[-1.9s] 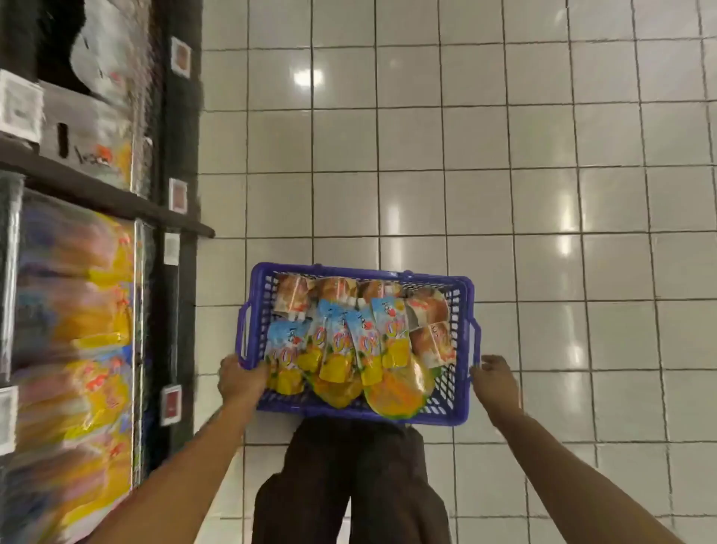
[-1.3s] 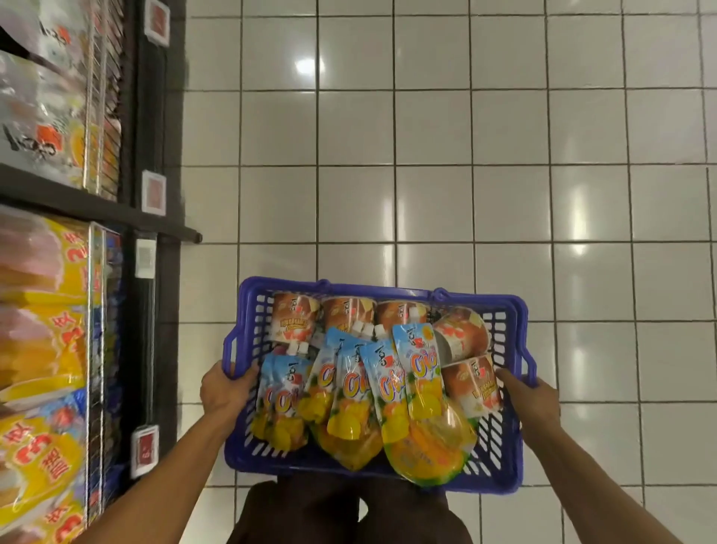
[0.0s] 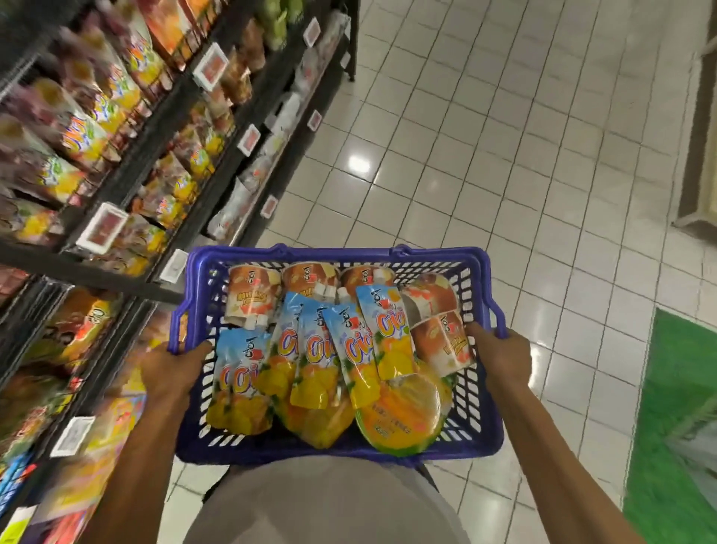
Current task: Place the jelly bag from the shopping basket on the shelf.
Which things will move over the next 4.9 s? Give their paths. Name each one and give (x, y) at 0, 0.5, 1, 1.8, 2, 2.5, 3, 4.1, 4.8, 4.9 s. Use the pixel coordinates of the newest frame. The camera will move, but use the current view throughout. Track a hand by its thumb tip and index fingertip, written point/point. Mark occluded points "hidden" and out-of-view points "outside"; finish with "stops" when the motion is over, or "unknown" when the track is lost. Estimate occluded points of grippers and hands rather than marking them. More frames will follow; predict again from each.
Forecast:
blue plastic shopping basket: (338, 353) (345, 228) (333, 229) (319, 258) stops
blue and yellow jelly pouch: (388, 330) (388, 330) (388, 330) (388, 330) (388, 330) (313, 232) (311, 210) hidden hidden hidden
blue and yellow jelly pouch: (355, 352) (355, 352) (355, 352) (355, 352) (355, 352) (298, 231) (290, 225) hidden hidden hidden
left hand: (211, 345)/(197, 349) (243, 285)/(235, 298) (282, 293)/(283, 303) (289, 311)/(289, 319) (291, 305)/(285, 318) (319, 243)/(318, 251) (293, 244)/(301, 244) unknown
right hand: (470, 322)/(476, 335) (426, 160)/(436, 164) (363, 166)/(372, 167) (338, 210)/(344, 206) (339, 207)/(345, 203) (312, 235)/(312, 225) (307, 217)/(306, 212) unknown

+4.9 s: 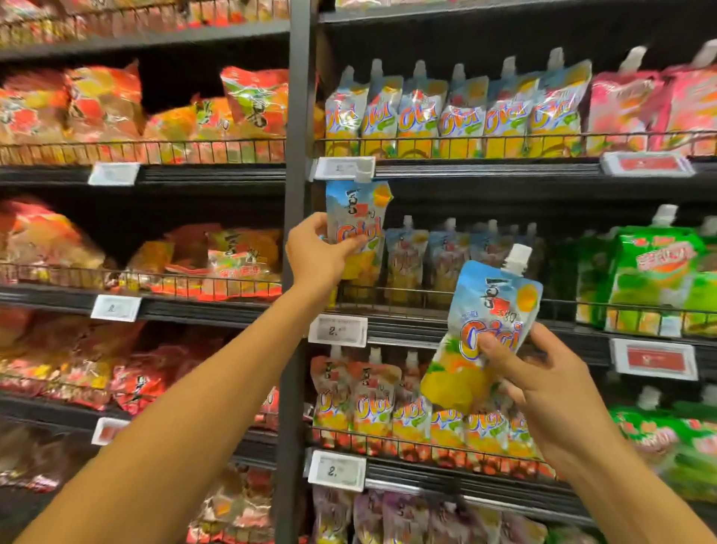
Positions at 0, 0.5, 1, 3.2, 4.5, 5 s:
blue and yellow jelly pouch: (484, 334) (469, 240) (401, 236) hidden hidden (396, 248)
blue and yellow jelly pouch: (356, 231) (354, 254) (353, 259) hidden hidden (349, 260)
blue and yellow jelly pouch: hidden hidden hidden outside outside (524, 500)
blue and yellow jelly pouch: hidden hidden hidden outside outside (422, 465)
left hand: (366, 234)/(348, 222) (356, 249)/(341, 247) (343, 267)/(328, 244) outside outside (418, 476)/(413, 450)
right hand: (486, 344)/(483, 317) (459, 249)/(474, 235) (399, 231)/(415, 225) outside outside (526, 525)/(542, 474)

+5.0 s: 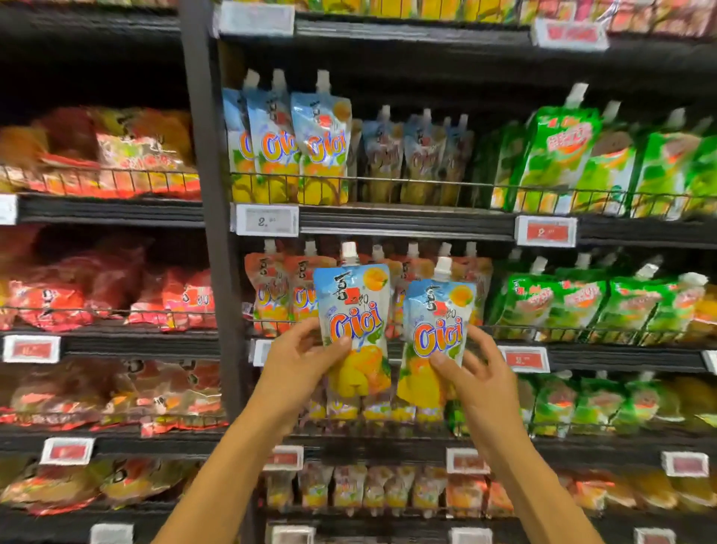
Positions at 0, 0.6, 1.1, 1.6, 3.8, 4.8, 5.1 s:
blue and yellow jelly pouch: (435, 342) (460, 183) (477, 155) (439, 94) hidden hidden hidden
blue and yellow jelly pouch: (354, 331) (385, 98) (376, 137) (365, 148) hidden hidden hidden
left hand: (349, 336)/(346, 319) (381, 109)/(367, 94) (373, 144)/(358, 137) (365, 138)/(335, 166) outside outside outside
right hand: (435, 360)/(451, 325) (448, 232)/(465, 200) (455, 199)/(475, 175) (420, 122)/(439, 104) outside outside outside

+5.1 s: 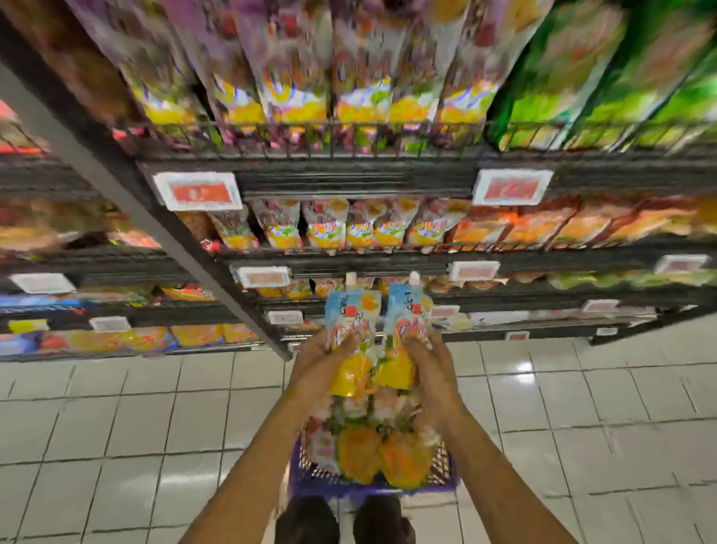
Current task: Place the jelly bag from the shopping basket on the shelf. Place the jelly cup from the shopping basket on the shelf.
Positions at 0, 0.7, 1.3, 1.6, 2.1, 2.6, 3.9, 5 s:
blue plastic shopping basket: (373, 449) hidden hidden hidden hidden hidden hidden (372, 426)

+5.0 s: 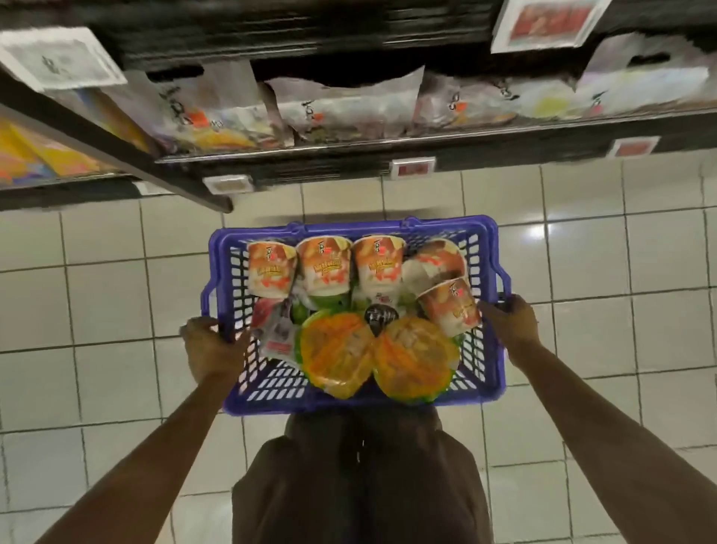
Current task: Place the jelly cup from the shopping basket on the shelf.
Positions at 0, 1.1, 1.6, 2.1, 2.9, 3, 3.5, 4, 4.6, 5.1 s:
blue plastic shopping basket: (356, 316) (469, 476) hidden hidden hidden hidden hidden outside outside outside
left hand: (256, 335)/(220, 327) (227, 340)/(182, 334) unknown
right hand: (478, 304)/(492, 301) outside unknown

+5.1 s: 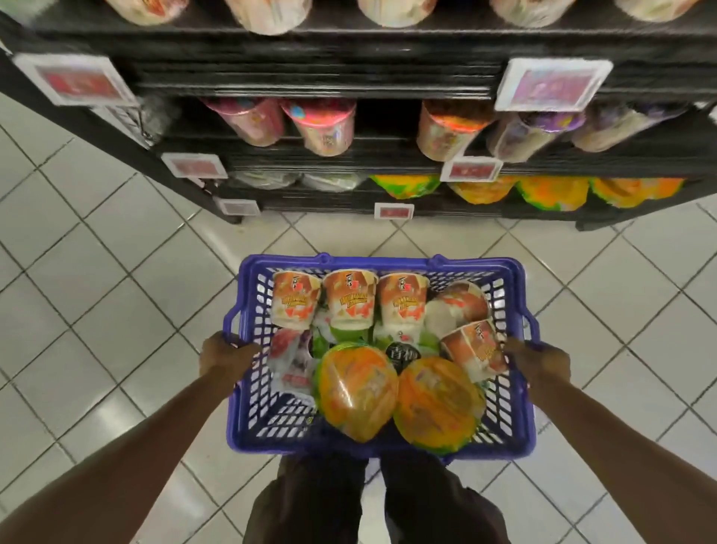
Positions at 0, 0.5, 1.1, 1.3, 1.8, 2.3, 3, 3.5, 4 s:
orange and white jelly cup: (350, 298) (350, 298) (351, 298) (353, 299) (429, 307) hidden hidden hidden hidden
left hand: (259, 346)/(242, 347) (271, 340)/(248, 342) (325, 309)/(275, 289) (331, 314)/(280, 297) (321, 338)/(294, 316) unknown
right hand: (504, 339)/(516, 352) (504, 330)/(527, 341) (332, 290)/(363, 293) (334, 291)/(362, 290) (401, 286)/(427, 286) unknown

